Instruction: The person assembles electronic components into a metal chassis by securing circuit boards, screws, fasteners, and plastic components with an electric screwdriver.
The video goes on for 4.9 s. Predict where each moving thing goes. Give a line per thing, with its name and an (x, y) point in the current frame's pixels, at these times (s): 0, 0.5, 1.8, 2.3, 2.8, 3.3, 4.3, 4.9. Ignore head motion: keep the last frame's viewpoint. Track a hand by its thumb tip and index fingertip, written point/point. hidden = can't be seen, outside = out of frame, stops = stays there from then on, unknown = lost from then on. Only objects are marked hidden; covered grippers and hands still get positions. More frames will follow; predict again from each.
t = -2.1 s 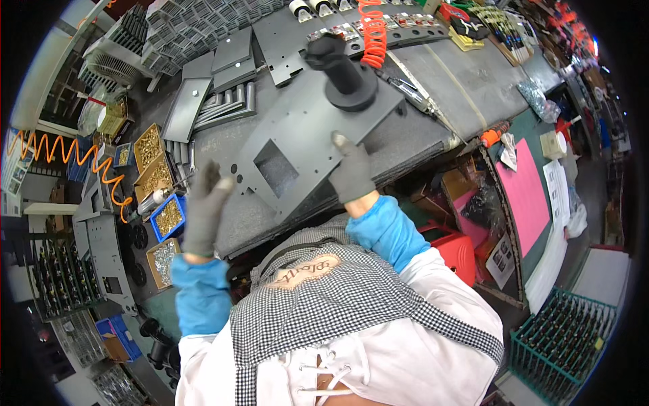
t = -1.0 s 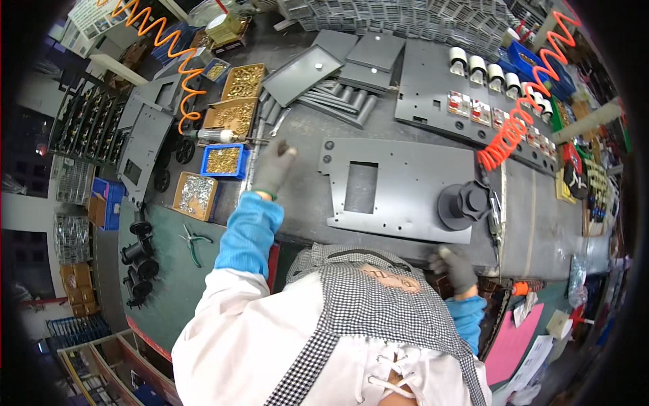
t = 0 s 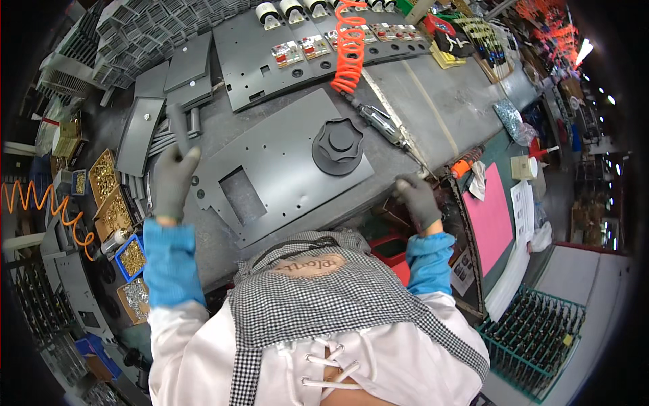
gray metal bar with cylindrical post: (180, 132) (283, 165) (275, 166) (275, 166) (275, 166) (275, 166) (275, 166) (281, 177)
orange and black electric screwdriver: (467, 162) (472, 161) (526, 188) (558, 268) (456, 195) (322, 187) (292, 92) (253, 103)
brass screw: hidden hidden hidden hidden (152, 174) (253, 193) (261, 135) (255, 151)
left hand: (197, 149)/(194, 151) (300, 220)/(293, 207) (113, 189)/(103, 182) (115, 175)/(113, 173) (128, 183)/(138, 173) (220, 204)/(244, 201) (275, 193)/(277, 172) (312, 237)/(317, 218)
right hand: (399, 185)/(395, 180) (465, 159)/(468, 154) (530, 189)/(539, 186) (529, 218)/(548, 214) (534, 263)/(482, 166) (325, 197)/(312, 116) (254, 104)/(272, 86) (225, 124)/(232, 115)

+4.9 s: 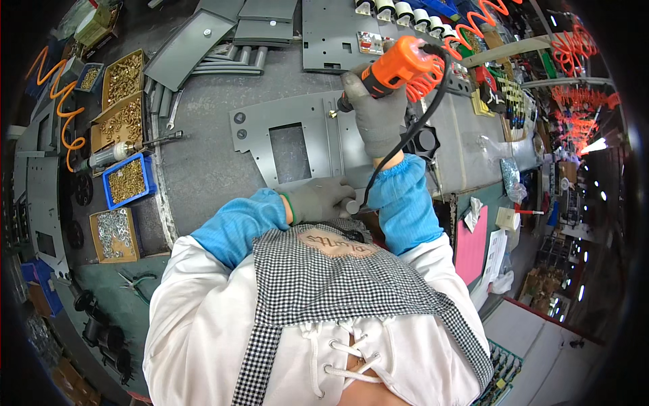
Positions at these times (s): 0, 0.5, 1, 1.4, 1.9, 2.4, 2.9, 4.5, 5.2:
orange and black electric screwdriver: (383, 75) (369, 54) (383, 65) (375, 58) (375, 55) (455, 111) (450, 150) (416, 175) (406, 177)
brass screw: hidden hidden hidden hidden hidden (321, 159) (330, 170) (345, 183) (346, 183)
left hand: (344, 215)/(352, 198) (351, 213)/(361, 194) (346, 190)/(356, 176) (331, 174)/(341, 164) (331, 162)/(335, 155) (331, 168)/(328, 154) (335, 178)/(334, 165) (344, 190)/(351, 174) (346, 190)/(346, 179)
right hand: (347, 77)/(356, 73) (338, 62)/(348, 59) (346, 65)/(359, 62) (342, 68)/(353, 62) (342, 66)/(353, 61) (421, 114)/(437, 69) (436, 146)/(439, 127) (374, 180)/(404, 143) (364, 185)/(394, 145)

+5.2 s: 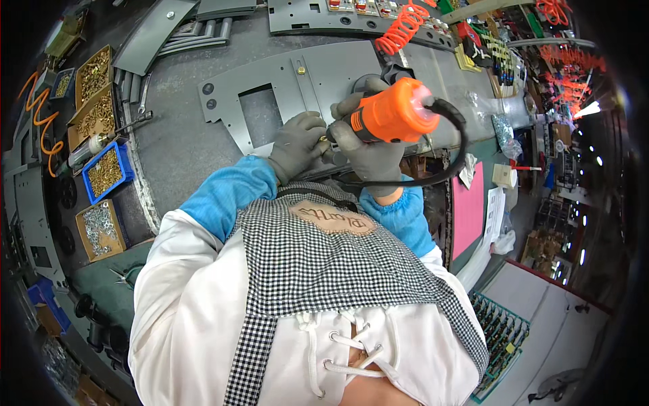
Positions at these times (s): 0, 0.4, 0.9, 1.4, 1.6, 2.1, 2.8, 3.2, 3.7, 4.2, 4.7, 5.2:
orange and black electric screwdriver: (383, 117) (393, 112) (392, 35) (337, 20) (338, 17) (329, 17) (329, 7) outside outside (336, 6) (328, 2) outside
left hand: (325, 147)/(324, 134) (325, 143)/(324, 132) (303, 80)/(294, 61) (304, 79)/(302, 67) (304, 80)/(301, 68) (304, 66)/(307, 61) (307, 66)/(313, 63) (308, 77)/(305, 68) stops
right hand: (338, 131)/(365, 84) (344, 123)/(377, 81) (347, 33)/(367, 17) (297, 45)/(320, 3) (292, 44)/(312, 5) (306, 41)/(307, 15) (299, 21)/(309, 6) outside (285, 29)/(298, 4) (299, 22)/outside (289, 21)/(299, 12) (293, 7)/outside

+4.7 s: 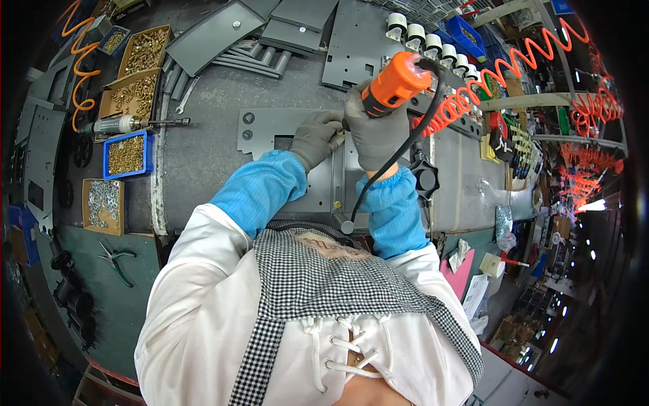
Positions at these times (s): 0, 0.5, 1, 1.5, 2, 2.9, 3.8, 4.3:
orange and black electric screwdriver: (389, 88) (395, 75) (399, 85) (401, 88) (403, 90) (392, 89) (404, 84) (403, 87)
right hand: (349, 94)/(361, 88) (358, 83)/(373, 72) (363, 92)/(374, 81) (392, 79)/(399, 63) (372, 82)/(393, 70) (356, 99)/(374, 72) (374, 89)/(392, 64) (408, 84)/(406, 61)

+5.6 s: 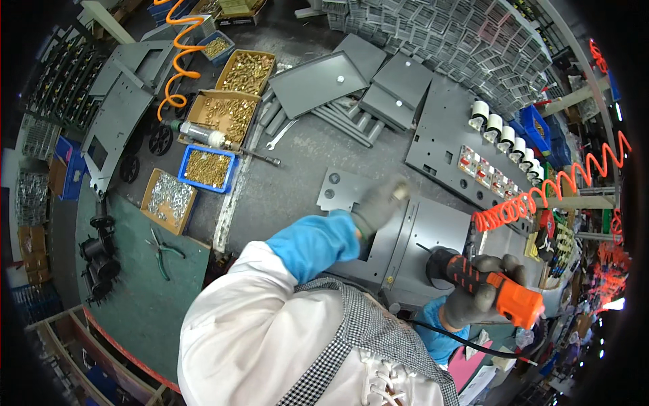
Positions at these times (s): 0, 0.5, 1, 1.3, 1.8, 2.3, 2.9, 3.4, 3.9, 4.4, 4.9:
gray metal chassis plate with black knob: (396, 242) (396, 242) (396, 242) (396, 242) (396, 242) (396, 242) (396, 242) (396, 242) (396, 242) (396, 242) (415, 253)
gray metal bar with cylindrical post: (401, 244) (401, 244) (401, 244) (401, 244) (401, 244) (401, 244) (401, 244) (401, 244) (401, 244) (401, 244) (416, 255)
orange and black electric screwdriver: (489, 286) (486, 308) (530, 379) (500, 387) (473, 332) (486, 315) (480, 242) (463, 206) (468, 201) (521, 386) (481, 339)
brass screw: (402, 190) (260, 162) hidden hidden hidden hidden hidden hidden hidden hidden hidden
brass screw: hidden hidden hidden hidden (367, 254) (383, 265) (413, 217) (411, 216) (409, 214) (409, 218) (425, 219)
left hand: (404, 198)/(403, 190) (260, 162)/(248, 147) (261, 82)/(257, 74) (254, 81)/(249, 80) (366, 258)/(379, 256) (381, 277)/(393, 266) (405, 232)/(421, 199) (411, 220)/(421, 206) (408, 221)/(417, 208) (375, 246)/(377, 221) (361, 279)/(370, 257)
right hand: (491, 290)/(521, 263) (511, 356)/(526, 277) outside/(528, 398) outside/(531, 381) (485, 355)/(526, 301) (500, 318)/(516, 286) (464, 225)/(491, 215) (429, 205)/(449, 185) (438, 198)/(461, 180) outside/(546, 389) (473, 350)/(487, 329)

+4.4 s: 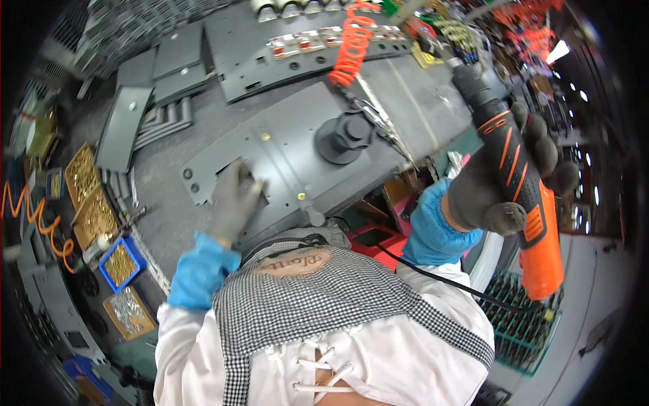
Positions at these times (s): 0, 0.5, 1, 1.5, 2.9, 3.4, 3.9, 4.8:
gray metal chassis plate with black knob: (284, 162) (288, 156) (293, 160) (258, 175) (273, 155) stops
gray metal bar with cylindrical post: (283, 166) (295, 158) (265, 108) (215, 128) hidden hidden hidden hidden
orange and black electric screwdriver: (517, 183) (439, 166) (443, 172) (426, 163) (243, 241) (229, 242) (235, 248) (228, 260)
brass screw: (301, 196) (312, 188) hidden hidden hidden hidden hidden hidden
brass screw: (266, 137) (274, 124) hidden hidden hidden hidden hidden hidden
left hand: (262, 185)/(245, 165) (280, 219)/(268, 197) (259, 184)/(249, 187) (225, 177)/(224, 171) (84, 201)/(89, 196) (117, 187)/(112, 192) (85, 183)/(91, 185) (130, 195)/(140, 203)
right hand: (515, 255)/(557, 161) (440, 182)/(436, 152) (468, 184)/(445, 146) (441, 169)/(420, 132) (250, 279)/(236, 222) (236, 280)/(220, 227) (240, 282)/(221, 229) (234, 289)/(216, 242)

